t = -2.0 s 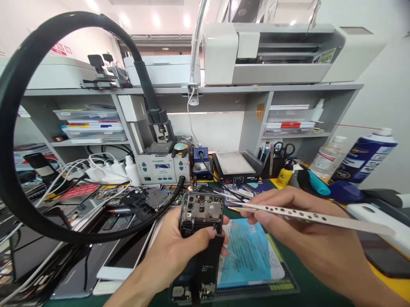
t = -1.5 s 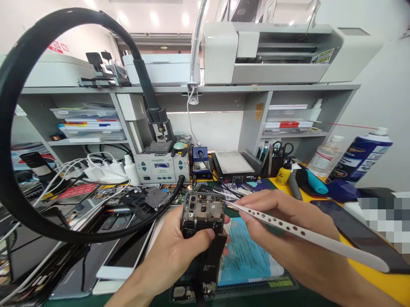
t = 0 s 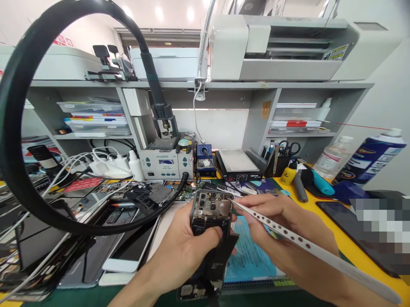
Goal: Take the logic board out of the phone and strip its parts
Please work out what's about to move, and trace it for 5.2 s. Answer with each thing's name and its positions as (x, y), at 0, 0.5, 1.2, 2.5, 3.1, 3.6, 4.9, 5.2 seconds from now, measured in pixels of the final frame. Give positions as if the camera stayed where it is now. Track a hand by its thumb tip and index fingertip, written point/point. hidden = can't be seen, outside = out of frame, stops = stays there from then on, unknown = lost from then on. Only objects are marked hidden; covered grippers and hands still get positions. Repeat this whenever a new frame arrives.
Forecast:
opened smartphone without back cover: (207, 247) (206, 248) (206, 250) (212, 245) (211, 246) (212, 243) (216, 245) (216, 245)
perforated metal tweezers: (304, 244) (305, 237) (305, 236) (290, 257) (288, 257) (285, 256) (281, 258) (279, 258)
left hand: (237, 225)/(237, 217) (232, 229)/(233, 221) (233, 230)/(232, 224) (229, 225)/(226, 216) (228, 220)/(229, 207) (228, 220)/(226, 207) (227, 217)/(223, 205) (226, 216)/(223, 206)
right hand: (250, 216)/(250, 223) (253, 210)/(248, 217) (252, 215)/(248, 209) (249, 233)/(247, 232) (250, 234)/(249, 235) (247, 232)/(247, 234) (248, 237)/(235, 228) (250, 238)/(236, 226)

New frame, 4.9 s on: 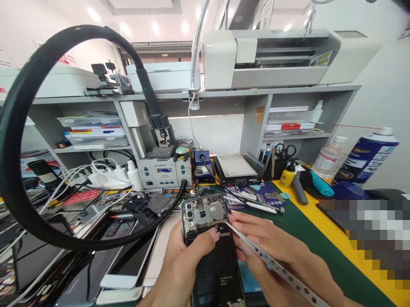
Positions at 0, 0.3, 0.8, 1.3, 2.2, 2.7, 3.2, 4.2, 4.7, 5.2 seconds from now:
opened smartphone without back cover: (212, 256) (212, 256) (211, 255) (210, 258) (206, 258) (203, 254) (196, 214) (231, 223) stops
perforated metal tweezers: (277, 267) (276, 266) (277, 264) (274, 263) (276, 261) (287, 252) (274, 194) (310, 211) (309, 213) (302, 209)
left hand: (222, 226)/(219, 213) (221, 225)/(219, 214) (221, 225)/(218, 214) (223, 230)/(219, 219) (218, 247)/(222, 220) (218, 243)/(220, 216) (212, 227)/(214, 204) (241, 241)/(245, 225) (238, 242)/(243, 225) (242, 244)/(241, 222)
right hand: (245, 245)/(231, 237) (247, 246)/(232, 235) (252, 246)/(230, 235) (248, 248)/(234, 236) (249, 248)/(240, 240) (249, 236)/(244, 234) (247, 199)/(251, 207) (274, 211)/(273, 218) (276, 216)/(274, 223) (277, 213)/(277, 226)

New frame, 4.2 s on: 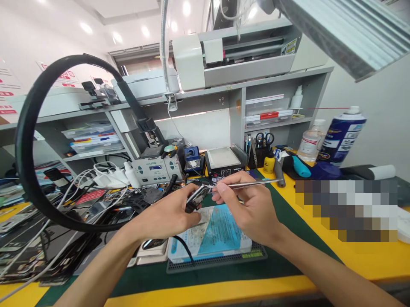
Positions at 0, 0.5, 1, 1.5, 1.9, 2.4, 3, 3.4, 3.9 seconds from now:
opened smartphone without back cover: (195, 200) (197, 200) (201, 204) (200, 205) (199, 206) (198, 206) (195, 209) (190, 212) (188, 211)
perforated metal tweezers: (247, 183) (246, 185) (242, 183) (247, 186) (249, 191) (249, 195) (253, 213) (258, 218) (259, 215)
left hand: (203, 214)/(206, 202) (201, 215)/(207, 202) (207, 217)/(211, 202) (220, 222)/(207, 198) (218, 226)/(208, 195) (214, 222)/(206, 195) (201, 222)/(207, 196) (199, 226)/(202, 192) (198, 221)/(202, 190)
right hand: (222, 187)/(219, 192) (223, 191)/(219, 195) (224, 188)/(223, 197) (227, 191)/(225, 203) (226, 196)/(224, 208) (226, 198)/(224, 210) (227, 215)/(221, 221) (233, 219)/(224, 225) (237, 211)/(230, 221)

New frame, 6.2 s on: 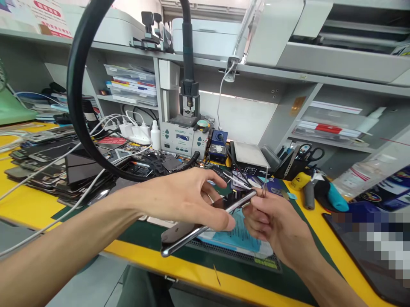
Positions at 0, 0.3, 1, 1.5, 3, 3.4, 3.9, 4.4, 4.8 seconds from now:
opened smartphone without back cover: (205, 222) (206, 210) (204, 206) (211, 211) (207, 205) (209, 197) (219, 199) (222, 203) (235, 203)
perforated metal tweezers: (263, 191) (263, 185) (262, 186) (265, 184) (267, 177) (275, 177) (284, 169) (308, 173) (293, 218)
left hand: (238, 225)/(229, 189) (240, 212)/(232, 190) (246, 195)/(233, 199) (241, 209)/(234, 199) (225, 189)/(233, 187) (217, 164)/(242, 184) (213, 163)/(245, 204) (213, 179)/(227, 173) (227, 221)/(230, 168)
right hand: (251, 193)/(263, 215) (252, 190)/(257, 211) (256, 185)/(259, 208) (252, 186)/(261, 209) (252, 179)/(257, 205) (253, 179)/(258, 194) (272, 170)/(258, 186) (305, 162)/(273, 166) (262, 213)/(270, 193)

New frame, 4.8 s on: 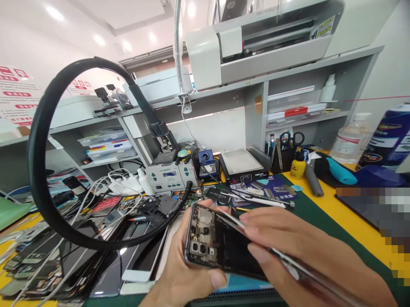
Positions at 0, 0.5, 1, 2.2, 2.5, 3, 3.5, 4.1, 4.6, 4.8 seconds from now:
opened smartphone without back cover: (227, 244) (229, 252) (229, 252) (196, 248) stops
perforated metal tweezers: (279, 253) (261, 264) (261, 263) (294, 216) (279, 217) (274, 219) (280, 232) (292, 237) (297, 239) (297, 240)
left hand: (223, 275)/(213, 200) (228, 300)/(221, 200) (233, 289)/(221, 198) (178, 218)/(221, 223) (180, 216)/(224, 232) (182, 214)/(225, 234) (179, 217)/(223, 233) (179, 215)/(223, 229) (175, 214)/(221, 228) (176, 213)/(223, 229)
right hand: (252, 251)/(244, 235) (241, 262)/(227, 241) (241, 262)/(229, 232) (268, 212)/(256, 217) (262, 217)/(249, 223) (257, 217)/(245, 223) (251, 229)/(243, 240) (261, 235)/(252, 241) (263, 237)/(250, 233) (265, 242)/(251, 237)

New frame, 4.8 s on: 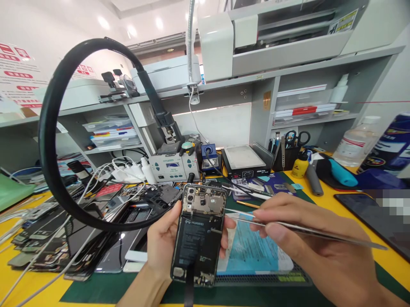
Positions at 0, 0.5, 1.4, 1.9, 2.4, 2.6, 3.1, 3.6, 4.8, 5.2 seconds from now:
opened smartphone without back cover: (199, 234) (199, 234) (200, 234) (200, 234) (200, 231) (207, 221) (217, 210) (212, 221) (217, 223) (219, 223)
perforated metal tweezers: (301, 229) (290, 236) (295, 241) (299, 239) (302, 230) (282, 200) (275, 215) (277, 234) (248, 239) (245, 240)
left hand: (182, 199)/(227, 217) (181, 199)/(229, 224) (178, 202)/(226, 218) (178, 203)/(226, 220) (186, 205)/(216, 202) (213, 213)/(208, 189) (225, 238)/(206, 190) (228, 241)/(210, 199) (218, 242)/(219, 205) (218, 245)/(221, 207)
right hand: (268, 230)/(256, 224) (262, 238)/(250, 233) (261, 242)/(248, 238) (265, 236)/(253, 235) (268, 218)/(263, 219) (247, 200)/(243, 204) (233, 213)/(227, 204) (236, 249)/(228, 239) (234, 257)/(227, 229) (241, 262)/(237, 235)

